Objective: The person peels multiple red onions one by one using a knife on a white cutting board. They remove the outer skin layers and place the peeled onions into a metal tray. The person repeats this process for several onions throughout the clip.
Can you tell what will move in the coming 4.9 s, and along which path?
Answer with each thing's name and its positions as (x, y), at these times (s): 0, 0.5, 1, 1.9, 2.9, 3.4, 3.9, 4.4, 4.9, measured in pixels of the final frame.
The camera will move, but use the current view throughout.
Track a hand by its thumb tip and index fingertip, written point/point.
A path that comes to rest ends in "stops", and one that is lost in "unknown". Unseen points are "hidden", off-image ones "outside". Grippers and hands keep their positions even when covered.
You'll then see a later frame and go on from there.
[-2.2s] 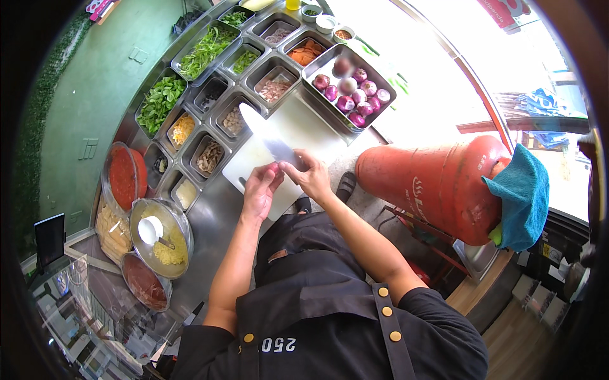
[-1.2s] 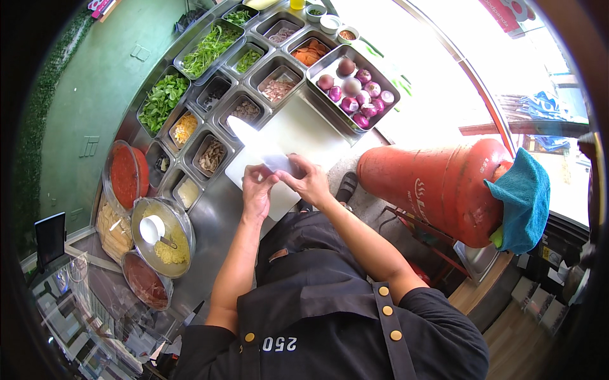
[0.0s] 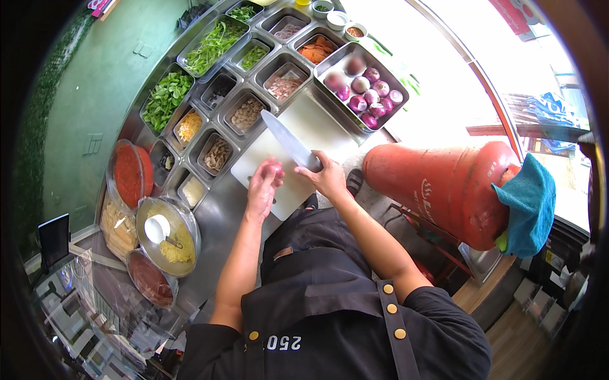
large knife with red handle: (297, 150) (291, 140) (285, 144) (291, 141) (293, 144) (294, 140) (281, 150) (291, 141) (282, 147)
small red onion: (272, 172) (273, 170) (275, 165) (278, 162) (282, 163) (281, 161) (274, 164) (280, 160) (274, 163)
left hand: (270, 166)/(274, 157) (260, 167)/(272, 155) (263, 168)/(272, 152) (268, 167)/(273, 150) (273, 168)/(275, 149) (274, 166)/(275, 149) (275, 163)/(271, 149) (283, 166)/(275, 149) (288, 165)/(275, 149)
right hand: (297, 167)/(314, 153) (300, 160)/(308, 143) (293, 165)/(300, 145) (296, 162)/(307, 145) (293, 163)/(306, 153) (293, 162)/(308, 148) (289, 169)/(300, 159) (289, 167)/(308, 144) (291, 165)/(303, 155)

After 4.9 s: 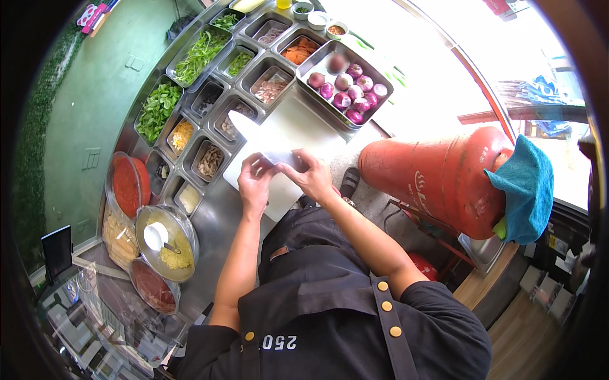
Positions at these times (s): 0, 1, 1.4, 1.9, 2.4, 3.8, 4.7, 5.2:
large knife with red handle: (270, 149) (278, 144) (273, 146) (289, 147) (288, 148) (304, 139) (295, 135) (282, 141)
small red onion: (264, 165) (270, 166) (267, 167) (255, 169) (280, 181) (270, 175) (269, 174) (267, 168)
left hand: (277, 166)/(264, 152) (285, 170)/(269, 150) (277, 171)/(268, 154) (266, 172)/(252, 155) (290, 186)/(293, 172) (287, 178)/(279, 165) (274, 186)/(270, 155) (260, 172)/(267, 158)
right hand: (279, 166)/(291, 155) (281, 165)/(297, 150) (280, 164)/(292, 161) (288, 172)/(308, 153) (289, 173)/(307, 152) (300, 163)/(319, 154) (290, 155)/(305, 148) (284, 165)/(296, 143)

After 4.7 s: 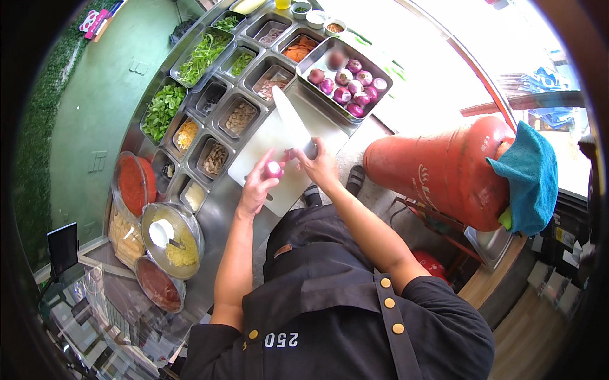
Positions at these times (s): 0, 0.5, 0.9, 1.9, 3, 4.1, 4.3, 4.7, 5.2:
large knife with red handle: (298, 131) (284, 136) (274, 142) (271, 146) (275, 146) (287, 138) (287, 136) (280, 151) (283, 135)
small red onion: (272, 169) (271, 164) (272, 166) (272, 168) (275, 168) (282, 165) (284, 165) (270, 166) (275, 168)
left hand: (278, 181)/(273, 151) (263, 167)/(270, 154) (266, 165)/(274, 157) (272, 166)/(277, 161) (279, 169)/(279, 164) (288, 169)/(282, 158) (278, 168)/(284, 153) (272, 161)/(271, 150) (260, 158)/(282, 154)
right hand: (293, 151)/(308, 143) (287, 159)/(299, 138) (280, 166)/(290, 139) (283, 167)/(292, 141) (287, 163)/(295, 147) (292, 164)/(303, 139) (292, 161)/(303, 141) (288, 170)/(294, 154) (287, 172)/(301, 138)

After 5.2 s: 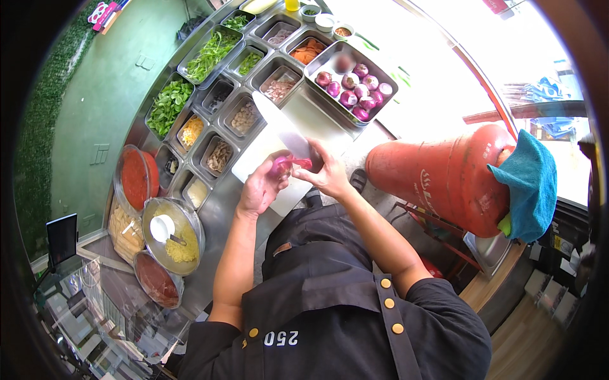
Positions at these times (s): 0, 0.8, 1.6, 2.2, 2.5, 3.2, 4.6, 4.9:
large knife with red handle: (289, 135) (296, 150) (287, 144) (290, 146) (283, 156) (277, 173) (283, 147) (281, 144)
small red onion: (280, 167) (290, 176) (287, 174) (288, 180) (287, 185) (280, 188) (281, 176) (281, 174)
left hand: (266, 157)/(287, 154) (278, 156)/(295, 159) (278, 158)/(292, 170) (287, 161)/(298, 178) (287, 169)/(293, 185) (287, 163)/(295, 172) (280, 154)/(293, 167) (279, 155)/(294, 168)
right hand: (292, 172)/(307, 139) (299, 176)/(310, 155) (296, 168)/(304, 156) (296, 177)/(308, 141) (291, 187)/(300, 149) (290, 188)/(297, 158) (300, 165)/(303, 140) (291, 171)/(300, 143)

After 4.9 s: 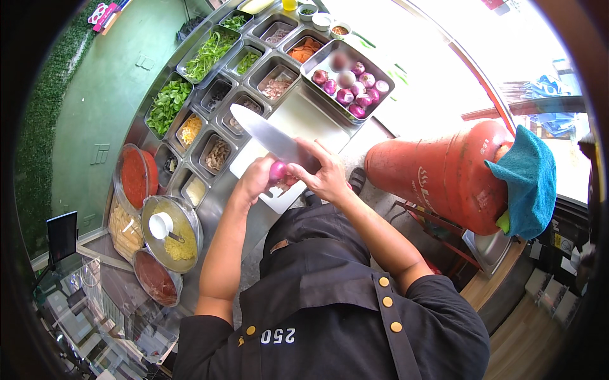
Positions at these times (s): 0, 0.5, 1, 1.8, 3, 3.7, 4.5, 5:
large knife with red handle: (277, 142) (275, 140) (280, 132) (276, 162) (288, 138) (281, 138) (296, 136) (297, 146)
left hand: (275, 153)/(290, 165) (270, 146)/(288, 157) (271, 148)/(283, 161) (278, 158)/(286, 179) (261, 147)/(282, 156) (263, 146)/(280, 156) (264, 154)/(278, 163) (263, 155)/(275, 145)
right hand: (287, 168)/(296, 140) (285, 166)/(292, 146) (285, 162)/(296, 137) (294, 178)/(295, 149) (282, 168)/(299, 140) (280, 158)/(293, 144) (298, 151)/(310, 138) (298, 154)/(302, 148)

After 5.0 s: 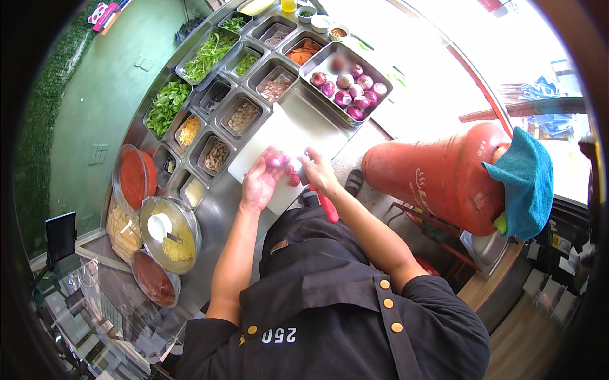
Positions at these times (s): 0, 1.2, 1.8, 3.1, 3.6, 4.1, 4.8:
large knife with red handle: (295, 147) (290, 149) (292, 152) (307, 155) (317, 158) (326, 165) (312, 165)
small red onion: (275, 161) (270, 155) (275, 165) (341, 82) stops
left hand: (262, 156)/(274, 146) (278, 164)/(265, 150) (276, 170)/(270, 162) (299, 166)/(301, 159) (287, 165)/(288, 162) (291, 183)/(275, 160) (295, 181)/(274, 161)
right hand: (296, 155)/(300, 149) (295, 149)/(294, 152) (290, 154)/(289, 158) (312, 158)/(312, 151) (321, 149)/(311, 158) (334, 190)/(331, 169) (329, 187)/(326, 170)

